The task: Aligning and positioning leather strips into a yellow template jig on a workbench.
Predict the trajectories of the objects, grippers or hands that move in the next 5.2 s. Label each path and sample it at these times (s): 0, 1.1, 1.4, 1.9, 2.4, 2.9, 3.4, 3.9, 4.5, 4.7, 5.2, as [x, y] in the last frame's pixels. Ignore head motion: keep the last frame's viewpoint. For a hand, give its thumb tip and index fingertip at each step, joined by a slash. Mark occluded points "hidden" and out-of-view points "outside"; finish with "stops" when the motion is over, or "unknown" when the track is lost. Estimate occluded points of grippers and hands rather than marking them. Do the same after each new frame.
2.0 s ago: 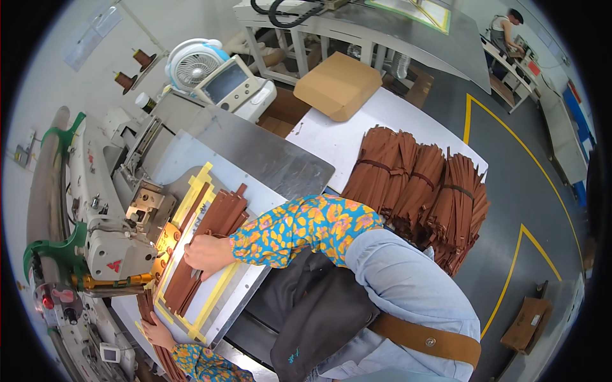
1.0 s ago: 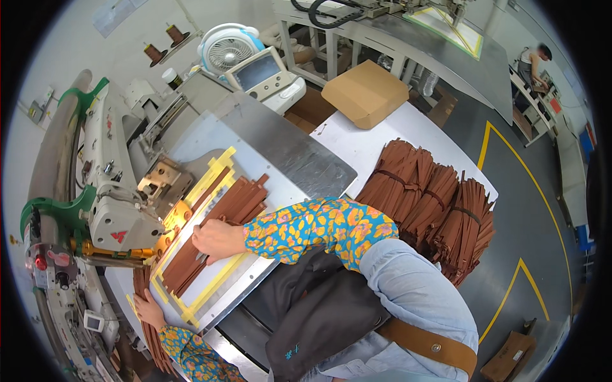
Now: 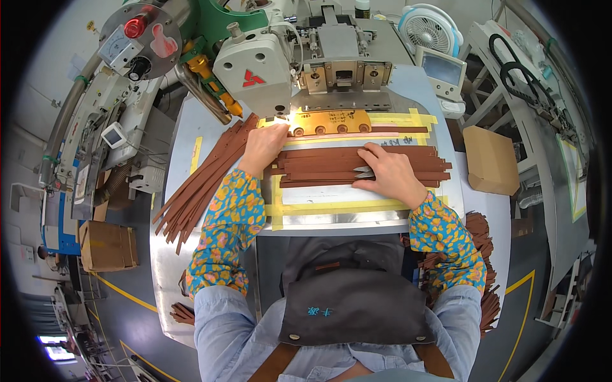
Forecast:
metal thread snips: hidden [359, 159] [359, 160] [360, 159] [360, 158] [361, 157] [361, 157] [362, 158] [423, 124] [439, 127] [453, 166]
brown leather strip: [349, 133] [341, 125] [340, 126] [341, 126] [342, 126] [342, 125] [342, 125] [342, 125] [342, 133] [352, 132] [352, 154]
left hand: [284, 133]/[286, 130] [277, 135]/[276, 136] [277, 136]/[276, 136] [277, 136]/[275, 136] [277, 135]/[275, 136] [278, 135]/[276, 136] [279, 135]/[275, 136] [253, 144]/[235, 127] [249, 145]/[242, 134] [289, 145]/[288, 136] [256, 154]/[258, 152]

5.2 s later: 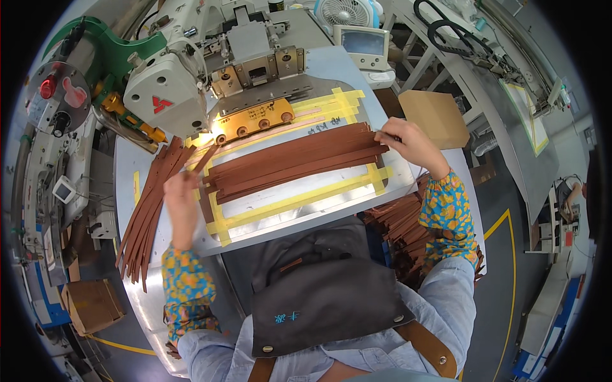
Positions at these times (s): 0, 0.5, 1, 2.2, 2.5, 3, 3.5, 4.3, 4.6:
metal thread snips: [388, 137] [400, 133] [398, 141] [372, 83] [361, 96] [332, 111] [314, 173] [300, 161] [299, 163]
brown leather strip: [279, 153] [147, 205] hidden hidden hidden hidden hidden hidden hidden
brown leather strip: hidden hidden [302, 168] [262, 135] stops
left hand: [189, 178]/[191, 175] [141, 202]/[145, 215] [204, 162]/[201, 151] [219, 164]/[217, 148] [222, 164]/[218, 149] [212, 162]/[212, 152] [171, 176]/[141, 172] [151, 184]/[135, 183] [150, 184]/[135, 183]
right hand: [384, 137]/[383, 137] [389, 146]/[394, 140] [388, 152]/[391, 144] [358, 97]/[362, 98] [352, 103]/[353, 100] [329, 115]/[326, 112] [307, 178]/[295, 143] [301, 171]/[294, 141] [298, 173]/[294, 140]

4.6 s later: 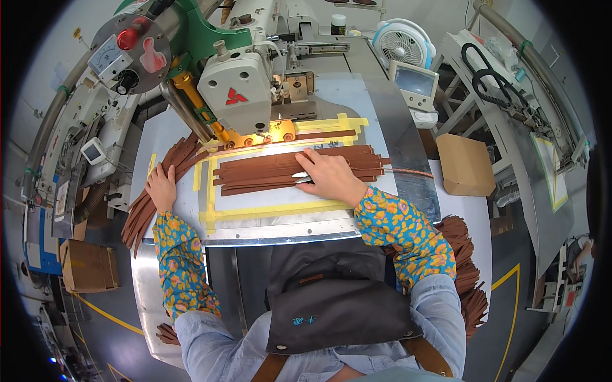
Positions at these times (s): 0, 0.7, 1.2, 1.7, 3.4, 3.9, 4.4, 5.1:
metal thread snips: [302, 178] [301, 177] [307, 176] [313, 175] [315, 167] stops
left hand: [171, 166]/[157, 163] [170, 167]/[157, 163] [175, 168]/[161, 166] [230, 147]/[237, 136] [226, 156]/[225, 155] stops

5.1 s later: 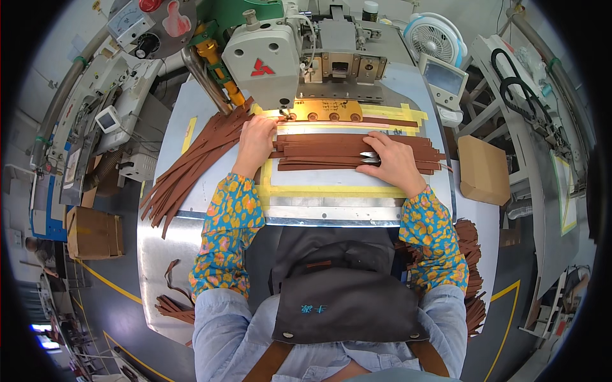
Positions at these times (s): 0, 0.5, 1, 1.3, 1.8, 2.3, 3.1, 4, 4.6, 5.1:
metal thread snips: [370, 155] [370, 156] [417, 121] [439, 122] [446, 168] [465, 156] [438, 119] [398, 127] [370, 166] [354, 162]
brown leather strip: [335, 122] [333, 123] [333, 126] [350, 125] [354, 149] [193, 147] hidden hidden hidden hidden
brown leather strip: hidden hidden hidden hidden hidden [369, 156] [339, 127] [331, 126] [339, 122] [339, 122]
left hand: [274, 130]/[276, 127] [269, 130]/[266, 128] [231, 141]/[212, 122] [258, 131]/[255, 115] [264, 140]/[269, 136] [203, 149]/[189, 158] [284, 139]/[285, 125] [278, 135]/[280, 124] [228, 138]/[205, 125] [219, 135]/[196, 126]

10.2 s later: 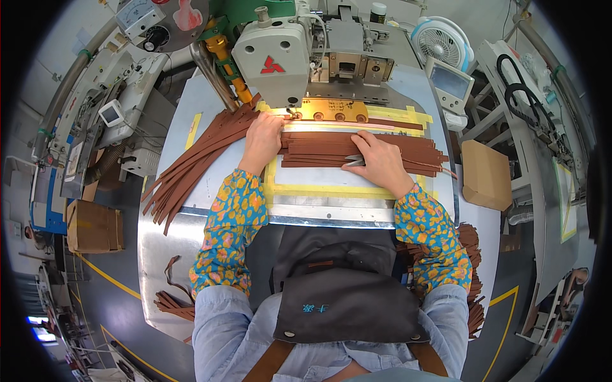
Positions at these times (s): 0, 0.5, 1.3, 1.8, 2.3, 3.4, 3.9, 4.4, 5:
metal thread snips: [356, 160] [355, 160] [352, 164] [432, 133] [467, 154] [479, 153] [470, 139] [448, 127] [409, 137]
brown leather strip: [341, 122] [341, 122] [342, 123] [348, 130] [375, 149] hidden hidden hidden hidden
brown leather strip: hidden hidden hidden hidden hidden [372, 140] [365, 133] [349, 132] [345, 131]
left hand: [280, 127]/[283, 124] [280, 126]/[283, 124] [278, 130]/[281, 120] [250, 140]/[250, 124] [329, 153]/[332, 146] [277, 137]/[279, 121] [274, 141]/[274, 131] [294, 142]/[295, 128] [289, 139]/[292, 128]
right hand: [345, 168]/[356, 140] [344, 168]/[354, 138] [345, 172]/[353, 142] [428, 139]/[432, 134] [441, 164]/[443, 165] [466, 152]/[464, 150] [456, 140]/[455, 141] [435, 132]/[435, 133] [409, 139]/[405, 133]

